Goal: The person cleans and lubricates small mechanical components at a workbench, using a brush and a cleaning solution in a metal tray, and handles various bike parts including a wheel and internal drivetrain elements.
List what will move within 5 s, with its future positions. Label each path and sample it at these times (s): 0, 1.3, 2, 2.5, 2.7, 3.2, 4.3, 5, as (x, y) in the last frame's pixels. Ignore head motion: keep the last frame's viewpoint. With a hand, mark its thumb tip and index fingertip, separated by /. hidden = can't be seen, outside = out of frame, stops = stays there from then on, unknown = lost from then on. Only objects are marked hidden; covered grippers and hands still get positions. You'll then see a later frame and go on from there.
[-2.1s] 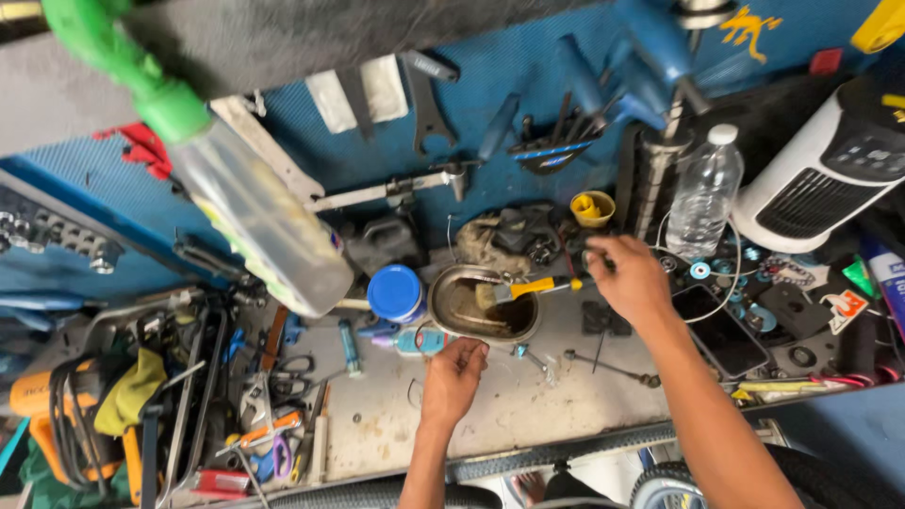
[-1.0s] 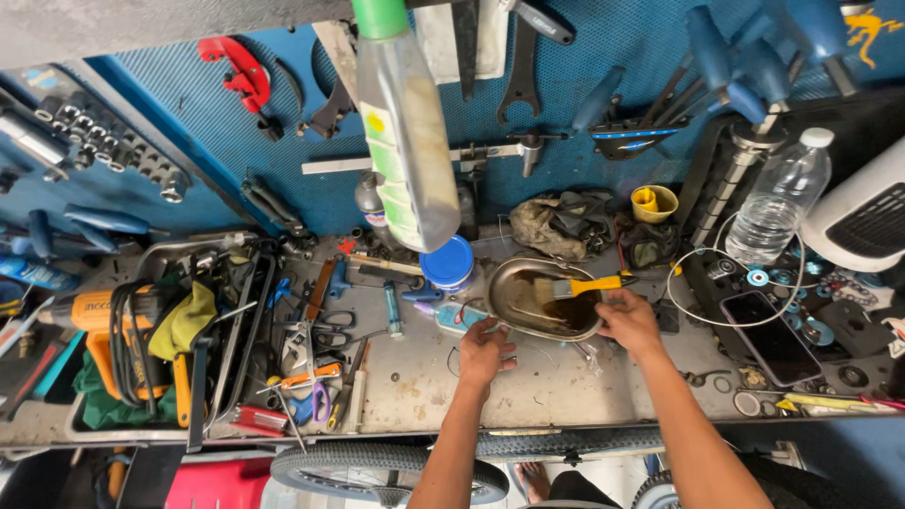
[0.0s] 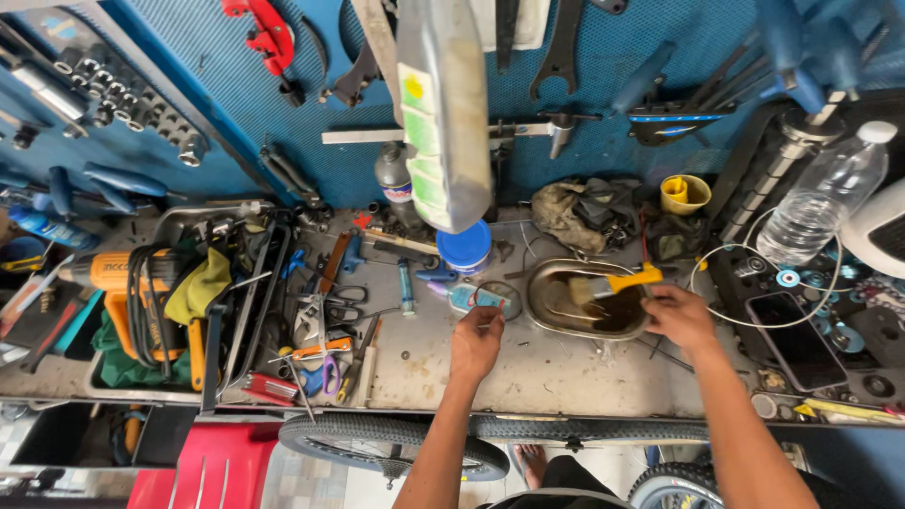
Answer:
oval metal tray: (588, 300) (648, 331) (618, 303) (559, 267) (563, 265) (586, 254) stops
yellow-handled brush: (611, 284) (666, 307) (637, 281) (580, 246) (584, 241) (605, 231) stops
dirty brown rag: (568, 215) (551, 209) (550, 202) (543, 214) (547, 219) (558, 219) (548, 202) (548, 202)
bicycle rear derailleur: hidden (604, 229) (586, 212) (570, 208) (569, 211) (582, 219) outside (766, 459)
bicycle wheel with tan sidewall: (594, 431) (594, 431) (594, 431) (594, 431) (594, 431) (594, 431) (594, 431) outside
left hand: (500, 316)/(497, 312) (567, 255)/(575, 239) (556, 179)/(554, 179) (547, 181)/(544, 181) (548, 188)/(543, 186) (559, 187)/(556, 186) (642, 487)/(639, 466) (731, 498)/(722, 460)
right hand: (645, 302)/(649, 293) (713, 336)/(715, 323) (679, 306)/(682, 292) (612, 270)/(618, 260) (615, 263)/(619, 255) (673, 269)/(684, 257) outside/(710, 495) (799, 493)/(804, 488)

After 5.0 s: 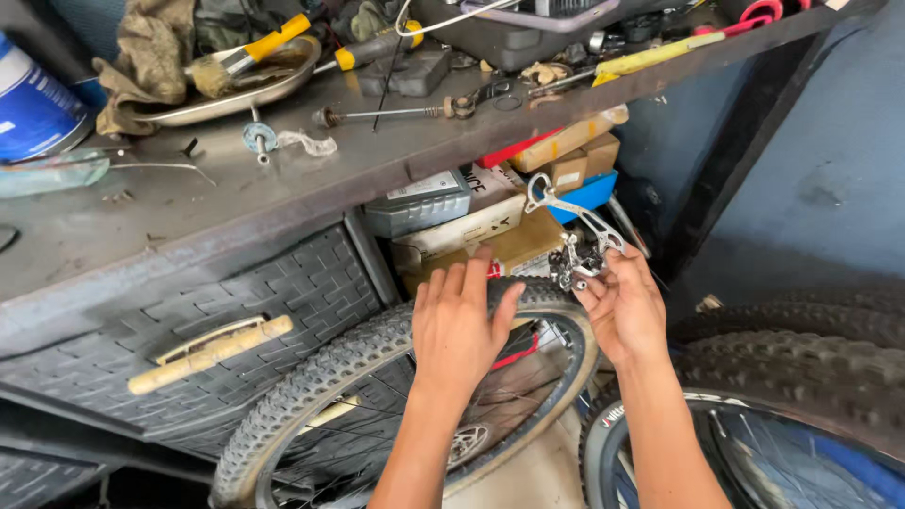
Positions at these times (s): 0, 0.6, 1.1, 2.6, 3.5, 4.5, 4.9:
bicycle wheel with tan sidewall: (424, 417) (419, 343) hidden hidden hidden hidden hidden
yellow and black screwdriver: (376, 48) (376, 48) (376, 48) (380, 20) (303, 14) outside outside
left hand: (520, 288)/(485, 245) (508, 252)/(486, 237) (370, 250)/(338, 219) (143, 16)/(158, 40) outside outside outside
right hand: (613, 253)/(616, 246) (547, 123)/(550, 121) (418, 208)/(414, 209) (393, 18)/outside outside outside outside

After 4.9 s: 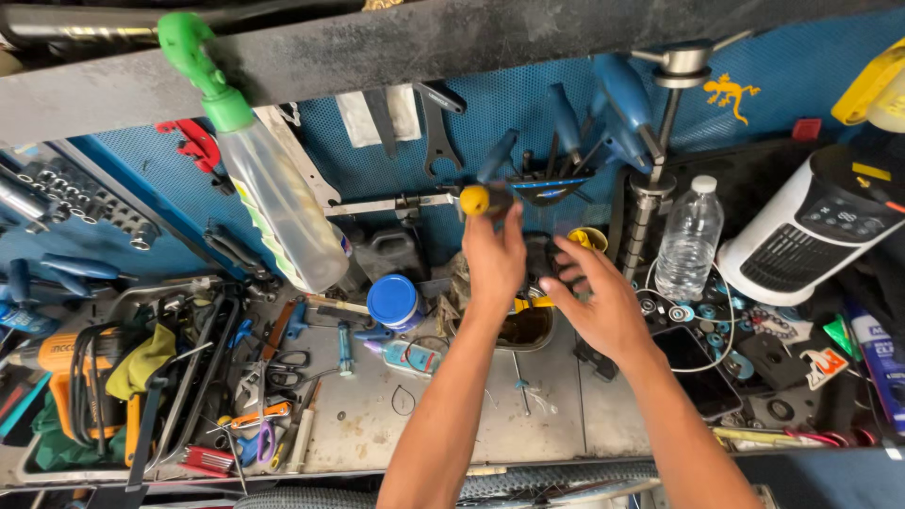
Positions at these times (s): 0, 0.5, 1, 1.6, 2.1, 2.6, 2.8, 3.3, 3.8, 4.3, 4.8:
yellow and black screwdriver: (482, 201) (532, 126) (576, 132) (576, 132) (576, 132) (576, 132) (576, 132) hidden hidden hidden hidden
long bolt with blue washer: (520, 383) (520, 383) (520, 383) (555, 415) (722, 337) hidden hidden hidden hidden hidden hidden
light blue bottle with purple nozzle: (410, 356) (410, 356) (410, 356) (410, 356) (410, 356) (410, 356) (410, 356) (365, 348) outside outside outside
left hand: (515, 207)/(503, 188) (541, 156)/(524, 142) (536, 196)/(517, 162) (534, 401)/(533, 393) (583, 408)/(583, 398) (510, 400)/(497, 414) (442, 399)/(437, 413) (315, 429)/(314, 423) outside outside outside
right hand: (544, 287)/(558, 241) (608, 311)/(620, 281) (577, 328)/(589, 317) (558, 436)/(565, 418) (719, 349)/(737, 339) (548, 358)/(551, 339) (430, 383)/(429, 372) (367, 361)/(369, 343) (251, 368)/(255, 336) (223, 349)/(223, 321) (250, 360)/(254, 341)

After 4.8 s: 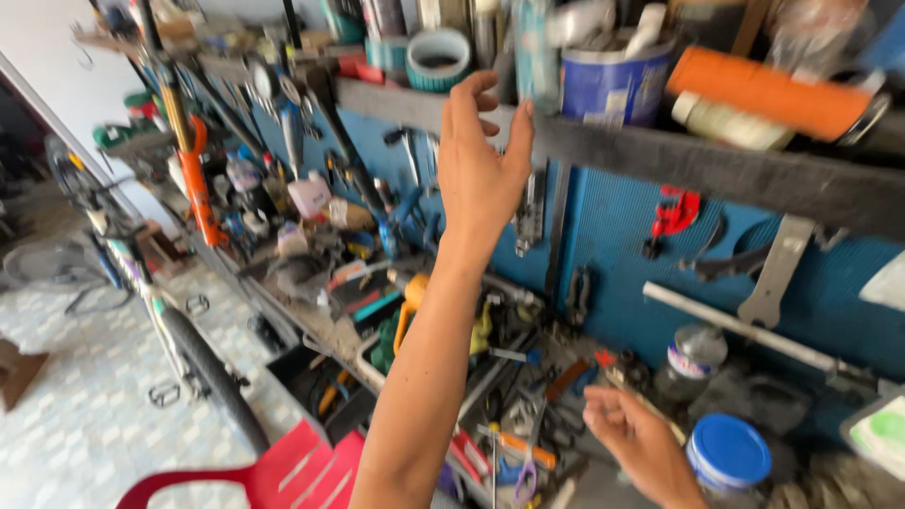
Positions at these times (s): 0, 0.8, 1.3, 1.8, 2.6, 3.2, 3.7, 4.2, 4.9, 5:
adjustable wrench with brown handle: (559, 389) (561, 383) (540, 391) (681, 394) outside outside outside hidden hidden hidden
left hand: (529, 108)/(489, 73) (480, 488)/(477, 484) (492, 461)/(485, 452) (588, 424)/(586, 422) (747, 489)/(739, 443) (714, 471)/(711, 441) (697, 480)/(696, 458) (580, 508)/(576, 496) (515, 499)/(508, 485) (527, 480)/(522, 469)
right hand: (594, 418)/(593, 396) (550, 404)/(536, 393) (546, 397)/(536, 394) (600, 417)/(596, 408) outside outside outside (836, 459)/(828, 450) (561, 419)/(552, 394) (559, 421)/(552, 395)

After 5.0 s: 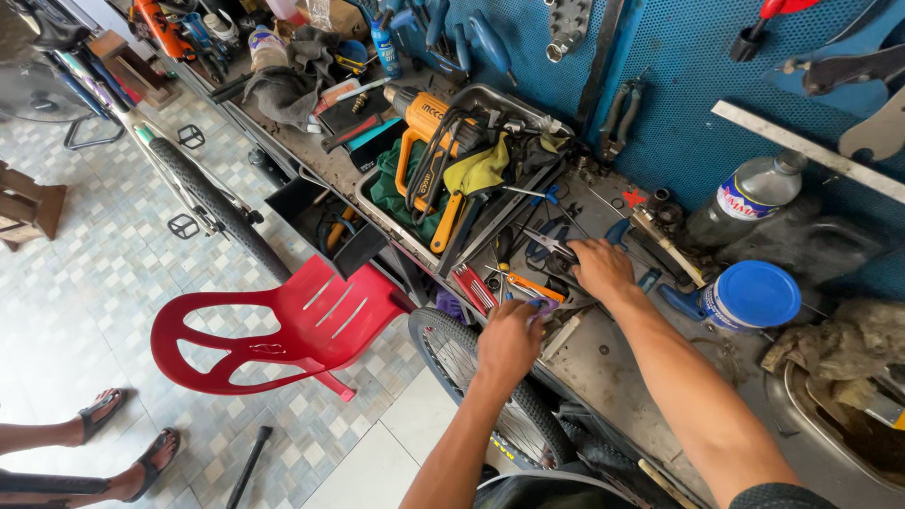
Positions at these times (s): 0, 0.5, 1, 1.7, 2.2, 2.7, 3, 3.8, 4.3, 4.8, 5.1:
black-handled scissors: (557, 249) (592, 261) (540, 300) (500, 299) (401, 243) (389, 170) (384, 167) (385, 180) stops
purple-handled scissors: (537, 317) (527, 291) (501, 315) (491, 322) (393, 244) (390, 180) (382, 175) (384, 189) stops
orange folding hex key set: (534, 287) (534, 287) (534, 287) (534, 287) (534, 287) (534, 287) (530, 286) (501, 295) (518, 302) (514, 314) (507, 324)
left hand: (540, 321)/(535, 310) (548, 306)/(543, 293) (495, 311)/(511, 307) (509, 321)/(497, 309) (397, 246)/(393, 230) (417, 188)/(394, 181) (420, 193)/(390, 172) (494, 269)/(529, 268) (509, 279)/(544, 289) (518, 294)/(530, 311) (524, 304)/(529, 324)
right hand: (576, 269)/(572, 243) (594, 289)/(594, 270) (554, 327)/(539, 311) (520, 341)/(513, 315) (477, 312)/(478, 286) (498, 325)/(508, 301) (536, 302)/(542, 286) (504, 312)/(497, 283) (511, 319)/(512, 289) (525, 268)/(519, 253) (518, 290)/(509, 272)

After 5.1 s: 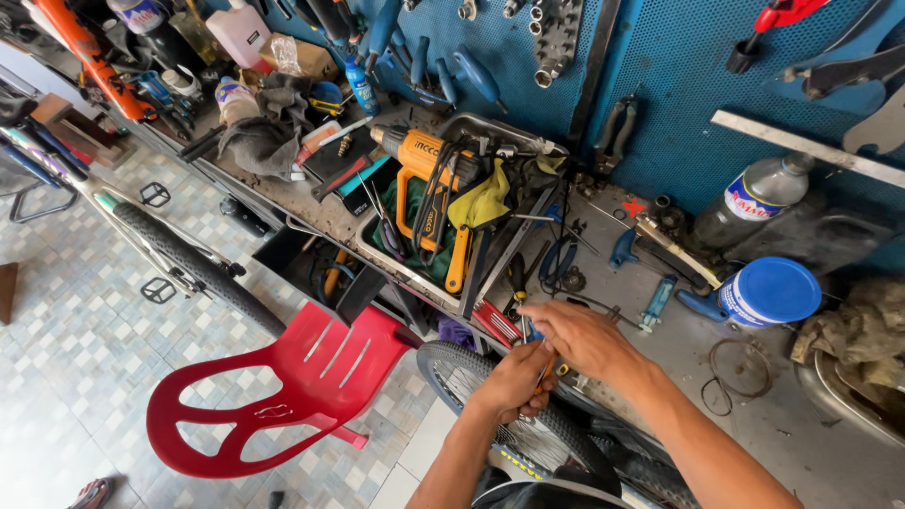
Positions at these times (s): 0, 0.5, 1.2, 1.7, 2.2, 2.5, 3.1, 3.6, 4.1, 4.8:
orange folding hex key set: (539, 365) (542, 358) (513, 291) (543, 191) (534, 193) stops
red folding hex key set: (496, 322) (496, 322) (496, 322) (496, 322) (481, 323) (511, 313) (567, 300) (526, 311) (520, 174) (510, 186)
blue T-handle hex key: (536, 339) (536, 339) (536, 339) (536, 339) (536, 339) (536, 339) (536, 339) (536, 339) (536, 339) (553, 328)
left hand: (550, 339)/(558, 359) (529, 324)/(557, 360) (523, 304)/(520, 286) (451, 334)/(460, 333) (461, 337)/(463, 337) (494, 348)/(496, 345) (571, 353)/(547, 343) (520, 304)/(508, 298) (501, 336)/(495, 341) (524, 327)/(520, 339)
right hand: (541, 325)/(527, 306) (535, 398)/(521, 305) (530, 278)/(523, 280) (558, 169)/(564, 184) (481, 332)/(502, 313) (510, 314)/(526, 300) (582, 287)/(578, 271) (543, 307)/(535, 306) (539, 179)/(547, 178) (562, 333)/(558, 322)

